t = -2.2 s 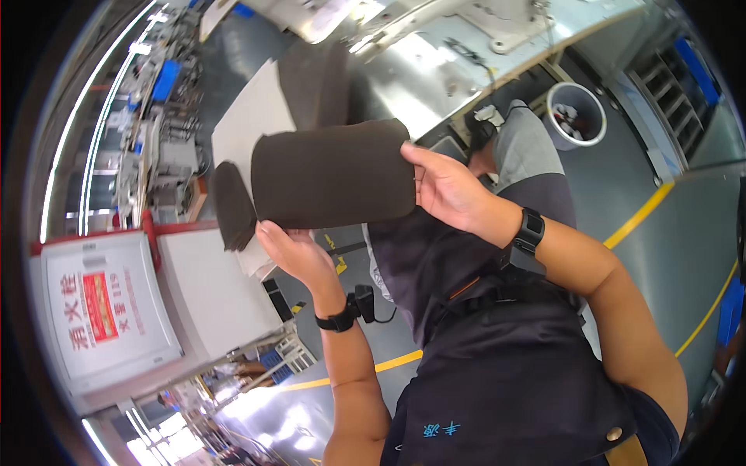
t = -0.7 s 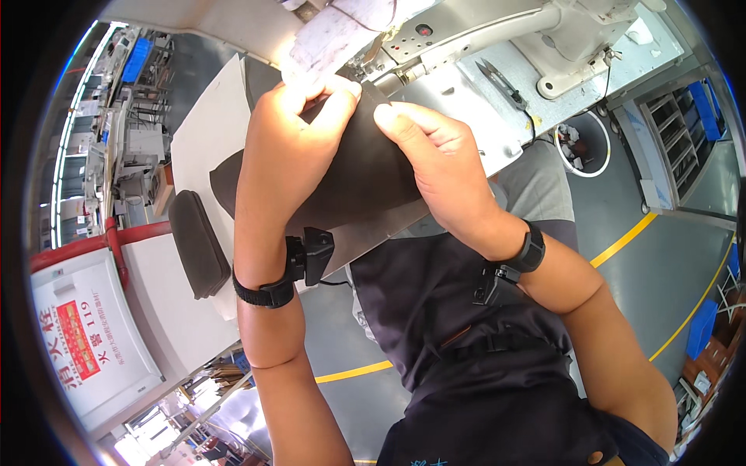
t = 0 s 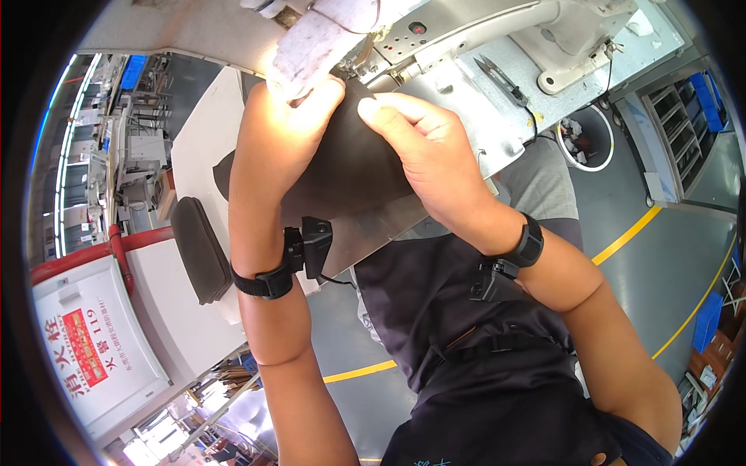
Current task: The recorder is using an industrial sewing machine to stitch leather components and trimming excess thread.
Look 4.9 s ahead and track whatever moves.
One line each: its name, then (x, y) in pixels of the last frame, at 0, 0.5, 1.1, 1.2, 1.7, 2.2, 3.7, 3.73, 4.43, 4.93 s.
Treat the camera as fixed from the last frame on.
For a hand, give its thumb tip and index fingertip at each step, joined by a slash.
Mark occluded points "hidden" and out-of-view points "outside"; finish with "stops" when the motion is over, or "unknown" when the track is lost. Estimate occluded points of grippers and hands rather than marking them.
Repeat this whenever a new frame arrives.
dark brown leather panel: (340, 163) (339, 158) (335, 156) (336, 154) (336, 151) (340, 155) (304, 196) (303, 194) (309, 178) (305, 161)
metal thread snips: (501, 79) (501, 79) (501, 79) (501, 79) (501, 79) (501, 79) (350, 110) (350, 109) (483, 102) (467, 111)
left hand: (336, 88)/(329, 84) (335, 80)/(332, 80) (332, 75)/(329, 66) (328, 73)/(327, 62) (315, 69)/(322, 69) (314, 70)/(308, 51) (317, 59)/(299, 29) (316, 58)/(299, 28) (331, 62)/(349, 43) (332, 67)/(354, 40)
right hand: (369, 110)/(353, 113) (372, 106)/(358, 111) (370, 103)/(357, 107) (370, 103)/(356, 104) (363, 98)/(360, 113) (358, 89)/(382, 123) (337, 83)/(307, 110) (339, 83)/(309, 110) (442, 123)/(440, 110) (419, 124)/(422, 122)

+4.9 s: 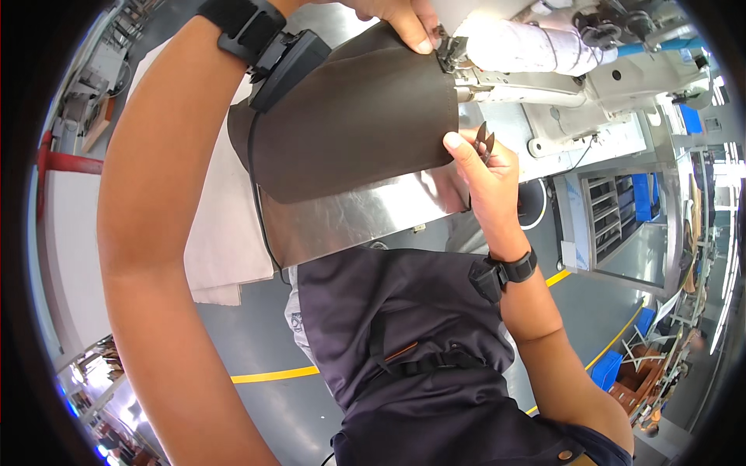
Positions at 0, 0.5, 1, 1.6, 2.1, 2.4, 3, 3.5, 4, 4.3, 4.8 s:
dark brown leather panel: (350, 122) (361, 126) (359, 128) (356, 129) (341, 131) (330, 148) stops
dark brown leather panel: (345, 45) (345, 45) (345, 45) (345, 45) (348, 42) (397, 25) (395, 28) (392, 25) (335, 53) (310, 52) (257, 18)
metal thread snips: (484, 146) (464, 109) (465, 106) (470, 99) (443, 146) (421, 100) (420, 91) (415, 84) (398, 75) (388, 70) (425, 206)
left hand: (419, 54)/(434, 43) (401, 44)/(413, 35) (379, 32)/(392, 21) (369, 33)/(383, 17) (405, 51)/(425, 39) (404, 50)/(411, 35) (402, 44)/(396, 22) (401, 38)/(403, 25) (392, 31)/(391, 31) (383, 25)/(378, 21) outside
right hand: (448, 140)/(444, 139) (445, 104)/(427, 106) (447, 100)/(427, 105) (450, 99)/(432, 107) (471, 119)/(409, 144) (448, 66)/(391, 73) (439, 57)/(399, 65) (438, 54)/(403, 59) (428, 48)/(398, 52) (419, 38)/(399, 51) (445, 185)/(409, 209)

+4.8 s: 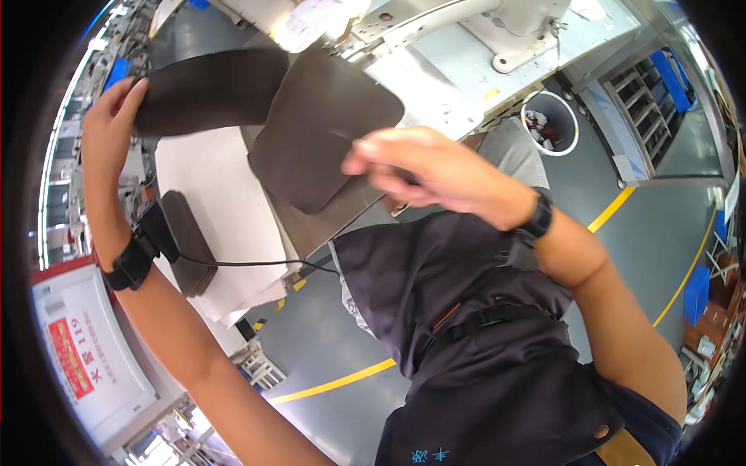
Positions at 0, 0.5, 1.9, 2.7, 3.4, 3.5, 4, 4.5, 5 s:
dark brown leather panel: (210, 91) (211, 212) (394, 291) (428, 298) (431, 297) (431, 297) (426, 299) stops
metal thread snips: (379, 163) (477, 161) (446, 268) (458, 195) (444, 188) (448, 188) (445, 241) (428, 244) (425, 244)
left hand: (148, 86)/(146, 85) (165, 256)/(171, 246) (345, 247)/(334, 246) (399, 239)/(404, 234) (414, 240)/(410, 233) (413, 241)/(410, 233) (406, 238)/(403, 237) (403, 233)/(395, 242) (405, 231)/(396, 239)
right hand: (373, 138)/(361, 171) (472, 157)/(467, 169) (433, 289)/(432, 292) (440, 214)/(435, 221) (422, 190)/(429, 206) (429, 187)/(433, 205) (441, 254)/(437, 235) (427, 255)/(428, 241) (427, 253)/(425, 242)

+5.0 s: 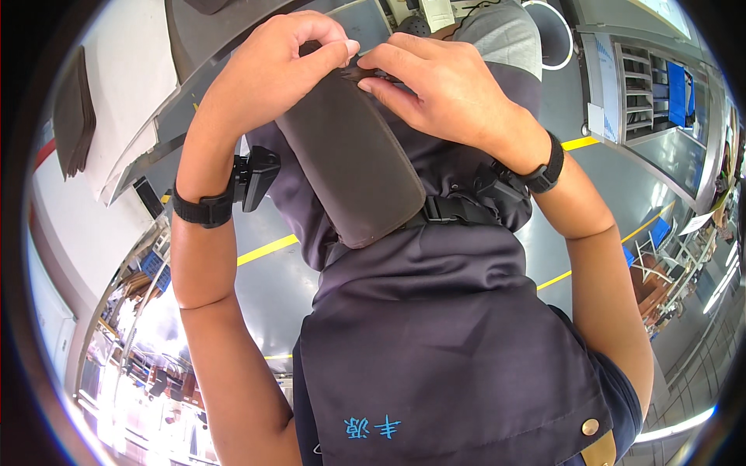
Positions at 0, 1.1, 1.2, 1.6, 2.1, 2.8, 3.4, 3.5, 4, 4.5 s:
dark brown leather panel: (350, 161) (333, 166) (334, 166) (336, 167) (337, 167) (180, 199) (205, 192) (208, 193) (253, 185) (275, 142)
metal thread snips: (371, 73) (368, 82) (363, 74) (348, 71) (333, 84) (449, 20) outside outside stops
left hand: (346, 49)/(328, 61) (313, 38)/(303, 50) (317, 40)/(310, 53) (326, 37)/(324, 44) (332, 37)/(329, 46) unknown
right hand: (372, 85)/(372, 67) (367, 95)/(361, 81) (370, 92)/(367, 63) (372, 77)/(373, 53) (370, 86)/(370, 69) (418, 22)/outside outside outside outside outside

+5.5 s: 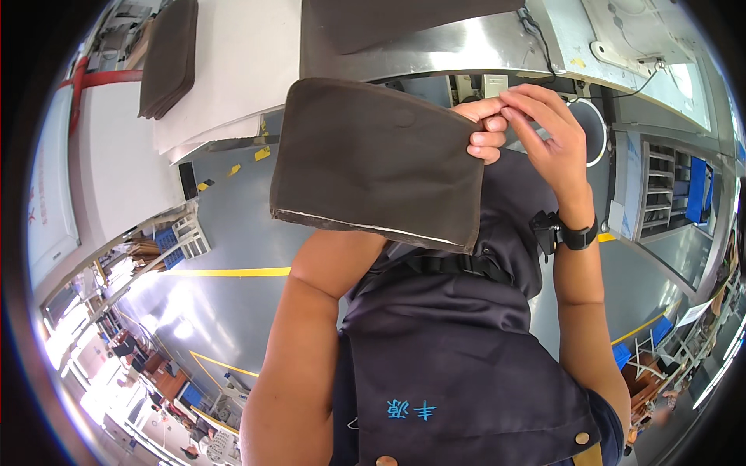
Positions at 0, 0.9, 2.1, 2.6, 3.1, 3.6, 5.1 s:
dark brown leather panel: (377, 163) (380, 166) (371, 178) (365, 186) (375, 184) (368, 196) outside
left hand: (500, 102)/(493, 124) (512, 105)/(525, 121) (467, 103)/(481, 118) (463, 115)/(477, 130) (480, 122)/(489, 139) (477, 123)/(485, 141) (340, 55)/(338, 44)
right hand: (515, 112)/(509, 92) (548, 108)/(549, 103) (650, 142)/(647, 141) (628, 148)/(626, 150) (593, 165)/(587, 168) (452, 199)/(444, 218) unknown

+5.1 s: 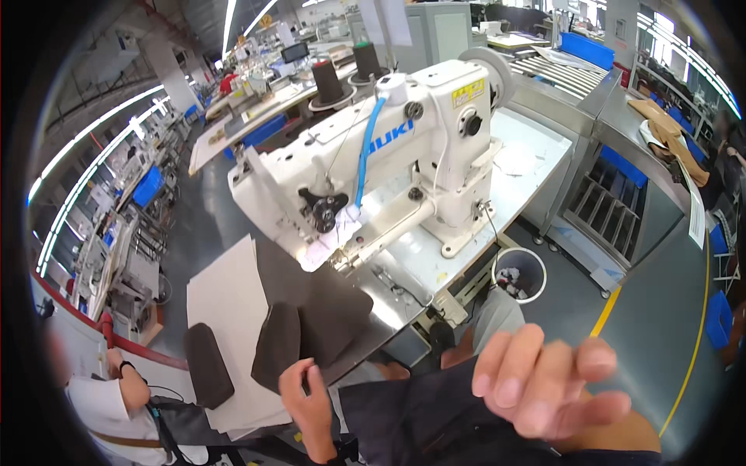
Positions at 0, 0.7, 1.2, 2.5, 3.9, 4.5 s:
dark brown leather panel: (276, 346) (285, 353) (355, 381) (398, 364) (393, 379) (412, 383)
left hand: (312, 372)/(308, 366) (309, 385)/(302, 380) (348, 387)/(332, 376) (317, 348)/(345, 327) (311, 364)/(336, 344) (234, 385)/(218, 374)
right hand: (639, 384)/(600, 371) (382, 385)/(364, 384) (379, 376)/(358, 369) (438, 298)/(427, 300) (425, 319)/(415, 325) (438, 329)/(428, 335)

